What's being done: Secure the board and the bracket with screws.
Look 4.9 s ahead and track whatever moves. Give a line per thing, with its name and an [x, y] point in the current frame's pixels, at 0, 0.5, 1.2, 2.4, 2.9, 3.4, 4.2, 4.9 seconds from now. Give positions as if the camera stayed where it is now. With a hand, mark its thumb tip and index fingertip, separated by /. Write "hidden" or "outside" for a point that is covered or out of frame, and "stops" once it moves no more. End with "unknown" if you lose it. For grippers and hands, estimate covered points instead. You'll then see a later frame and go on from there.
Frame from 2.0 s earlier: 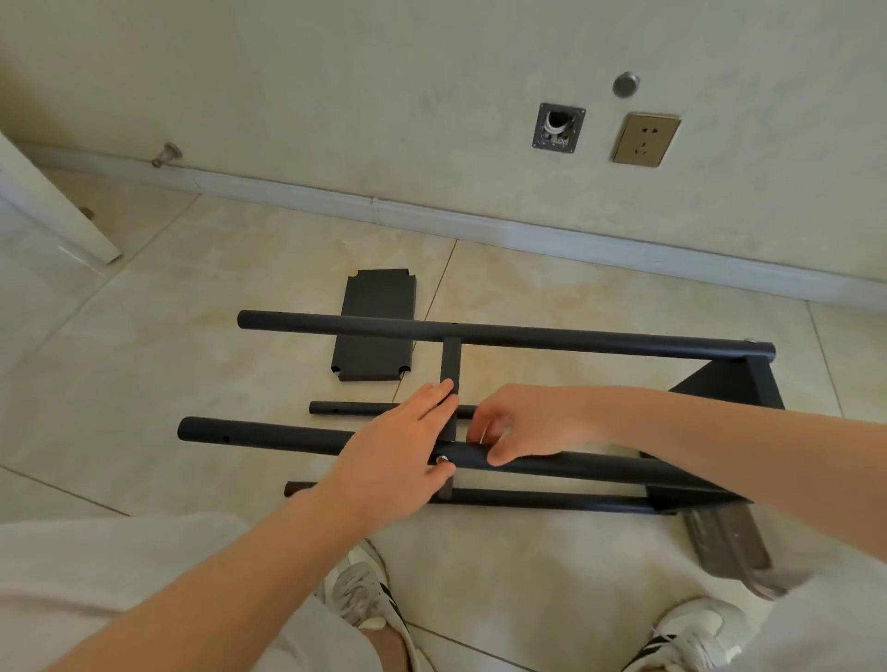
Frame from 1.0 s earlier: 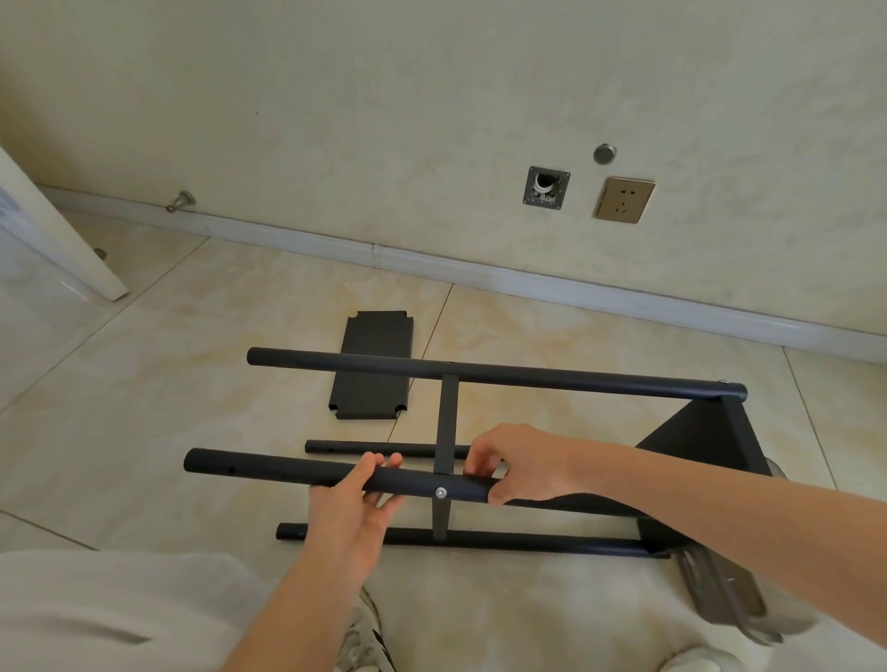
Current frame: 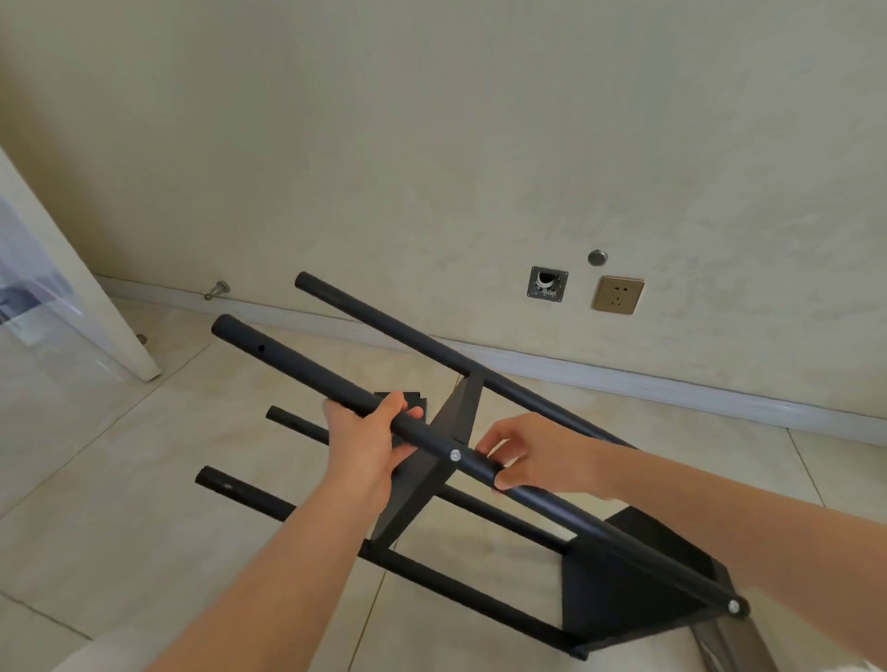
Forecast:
black metal shelf rack: [434, 457] [482, 406] [579, 412] [558, 440] [561, 438] [559, 436] [553, 438] [540, 434]
translucent gray plastic bin: [735, 643] [735, 643] [735, 643] [735, 643] [735, 643] [735, 643] [735, 643] [785, 651]
left hand: [400, 395]/[357, 379] [478, 336]/[446, 295] [554, 386]/[548, 344] [494, 459]/[468, 434] [598, 532]/[601, 509] [589, 520]/[574, 525] [591, 529]/[589, 538] [588, 529]/[585, 525]
right hand: [492, 483]/[476, 458] [584, 375]/[589, 387] [653, 401]/[659, 361] [638, 485]/[625, 459] [642, 471]/[626, 439] [639, 469]/[625, 438] [634, 474]/[622, 436] [716, 610]/[727, 615]

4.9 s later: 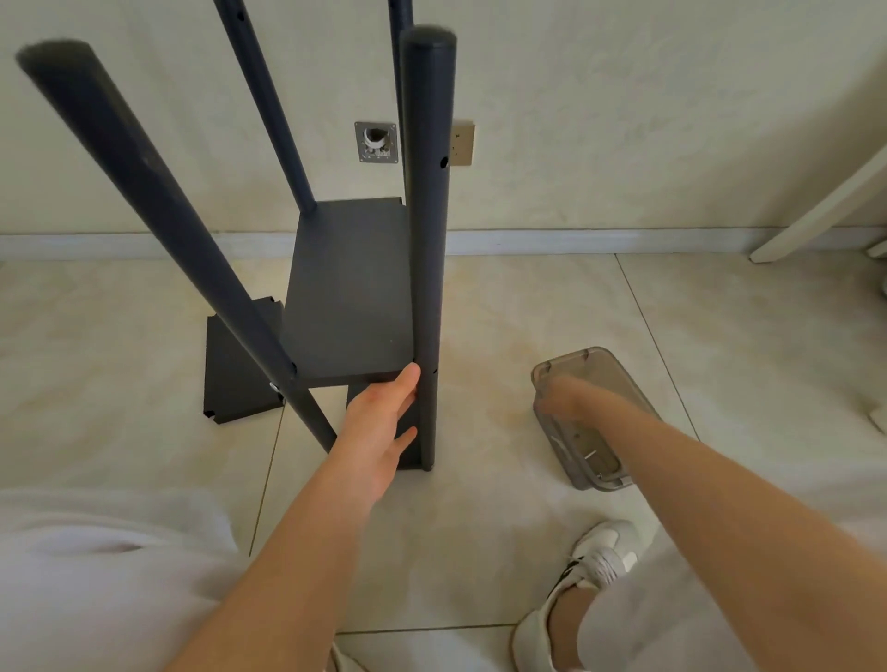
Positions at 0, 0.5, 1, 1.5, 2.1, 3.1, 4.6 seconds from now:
translucent gray plastic bin: [597, 418] [584, 428] [495, 472] stops
right hand: [547, 406]/[558, 408] [537, 442]/[539, 445] [447, 461]/[455, 474] [497, 496]/[489, 488] [491, 494]/[485, 489] [464, 377]/[459, 376] [444, 386]/[440, 376]

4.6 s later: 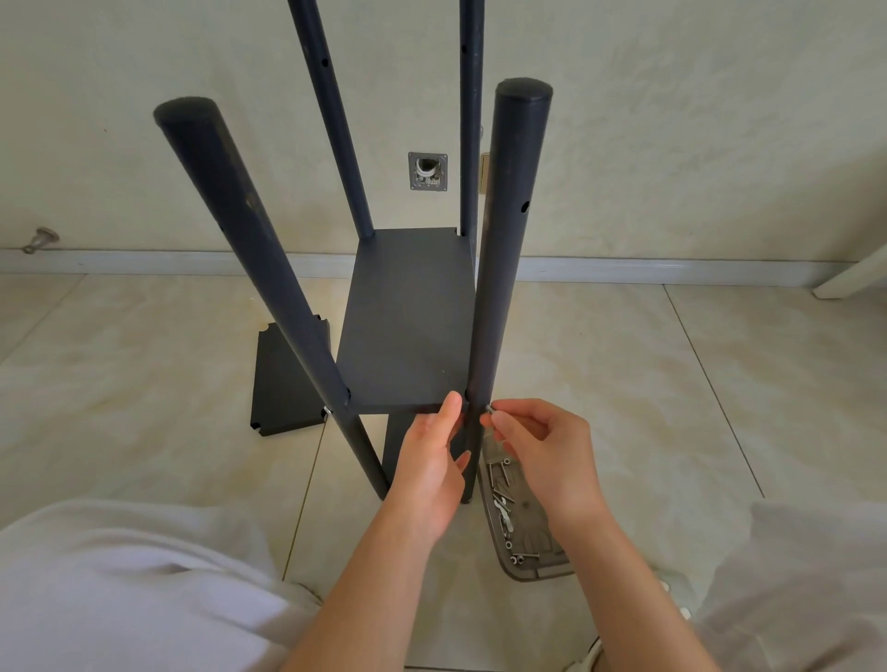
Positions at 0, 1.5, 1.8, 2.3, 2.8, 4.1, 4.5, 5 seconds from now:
left hand: [457, 396]/[465, 399] [455, 391]/[462, 395] [455, 392]/[464, 398] [454, 391]/[464, 397] [450, 393]/[463, 396] [469, 408]/[475, 405] stops

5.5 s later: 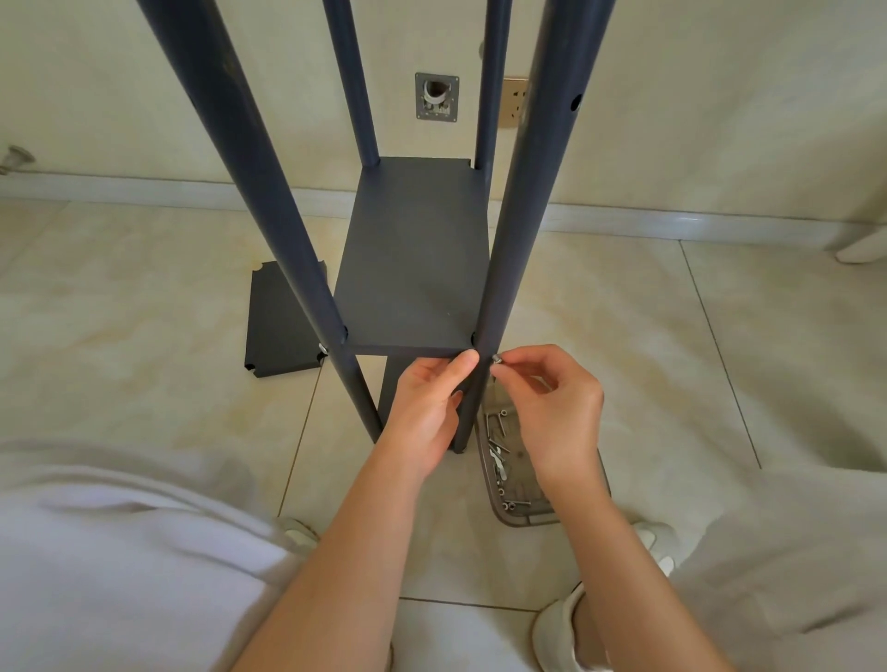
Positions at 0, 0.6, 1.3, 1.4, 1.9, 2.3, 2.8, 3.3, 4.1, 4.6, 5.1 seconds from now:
left hand: [474, 353]/[475, 346] [471, 353]/[474, 348] [470, 354]/[478, 349] [470, 352]/[477, 348] [471, 350]/[473, 343] [471, 351]/[473, 344] [467, 356]/[472, 348] [465, 356]/[479, 357] [468, 356]/[482, 357] [465, 353]/[477, 364] [495, 377]/[460, 343]
right hand: [495, 364]/[501, 359] [494, 363]/[497, 361] [494, 363]/[493, 361] [493, 362]/[495, 362] [495, 362]/[497, 358] [496, 359]/[496, 356] [495, 358]/[496, 358] [496, 358]/[495, 356] [496, 357]/[495, 356] [489, 359]/[497, 360] [488, 353]/[496, 340]

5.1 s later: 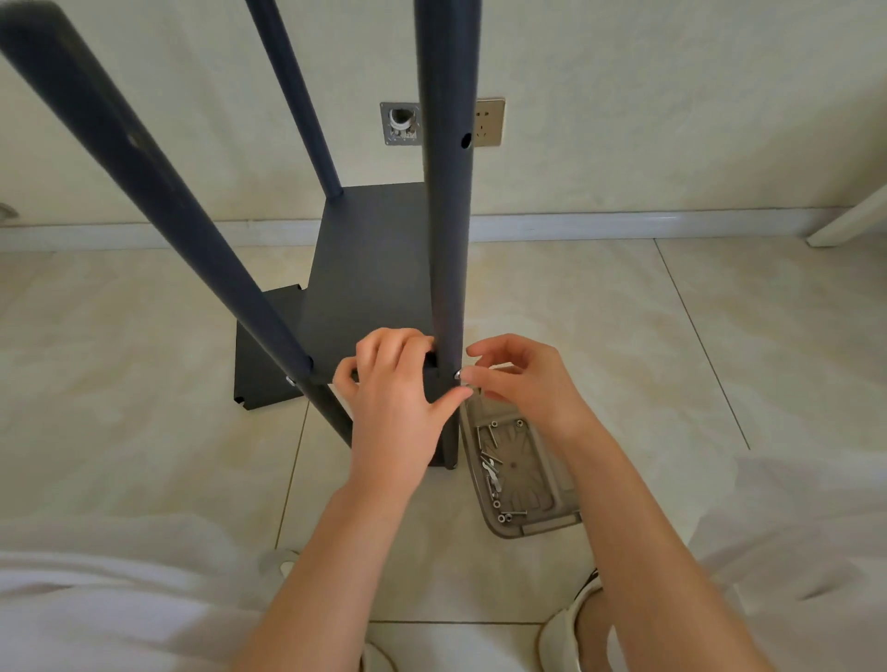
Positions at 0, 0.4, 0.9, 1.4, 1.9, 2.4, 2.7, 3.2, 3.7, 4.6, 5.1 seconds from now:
black metal shelf rack: [377, 277] [374, 275] [373, 280] [379, 284] [391, 284] [390, 284] [392, 283] [390, 282] [391, 275] [360, 272] [242, 307]
translucent gray plastic bin: [523, 464] [523, 464] [523, 464] [523, 464] [523, 464] [523, 464] [523, 464] [538, 434] [566, 396] stops
silver screw: [459, 376] [457, 375] [453, 375] [454, 374] [450, 375] [450, 376] [451, 375] [451, 373] [457, 372] [448, 357] hidden
left hand: [468, 390]/[431, 360] [460, 379]/[427, 357] [454, 377]/[422, 344] [450, 369]/[424, 346] [447, 369]/[420, 341] [447, 369]/[423, 342] [448, 369]/[423, 342] [455, 371]/[426, 342] [464, 369]/[431, 340] [447, 353]/[425, 315] [325, 343]/[292, 307]
right hand: [458, 368]/[467, 354] [454, 373]/[443, 350] [436, 331]/[433, 336] [499, 436]/[498, 445] [506, 501]/[504, 491] [509, 493]/[506, 484] [516, 494]/[510, 488] [531, 418]/[520, 390] [531, 380]/[531, 378] [438, 355]/[429, 354] [357, 321]/[361, 334]

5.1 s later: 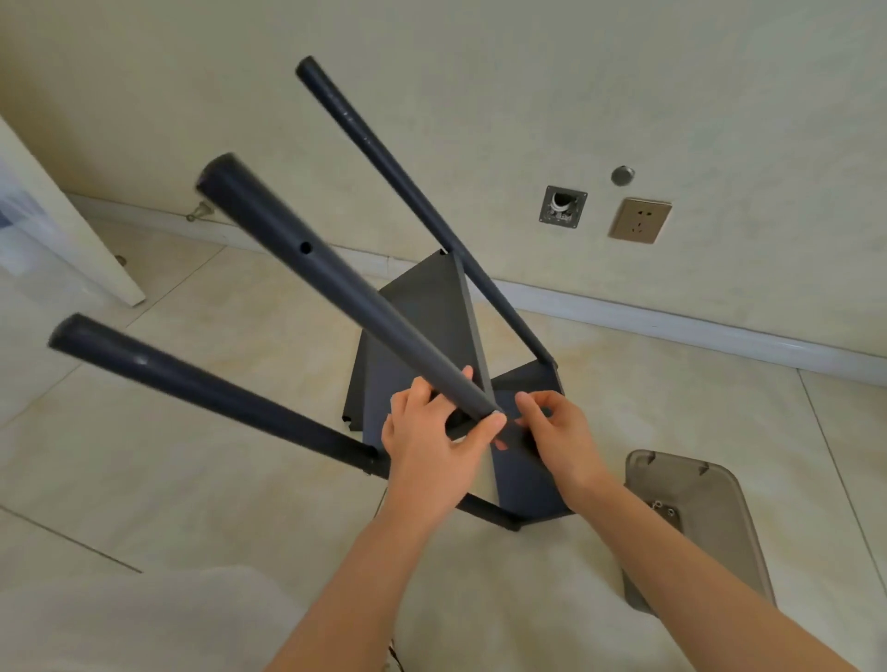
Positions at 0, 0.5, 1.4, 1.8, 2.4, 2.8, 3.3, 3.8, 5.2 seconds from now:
black metal shelf rack: [423, 353] [420, 372] [465, 431] [467, 456] [469, 461] [465, 466] [467, 466] [466, 461] [463, 459]
small silver nut: hidden [488, 439] [522, 489] [521, 506] [521, 513] [514, 523] [511, 542] [471, 541] hidden
left hand: [499, 412]/[471, 366] [447, 455]/[430, 404] [470, 517]/[462, 481] [473, 539]/[463, 512] [468, 543]/[464, 544] [462, 555]/[419, 577] [464, 576]/[480, 477] [464, 573]/[475, 486] [463, 570]/[472, 487]
right hand: [518, 392]/[513, 404] [487, 434]/[489, 438] [517, 486]/[524, 486] [517, 505]/[524, 506] [518, 511]/[524, 515] [513, 519]/[518, 525] [512, 541]/[510, 548] [478, 538]/[469, 546] [458, 544]/[455, 544]

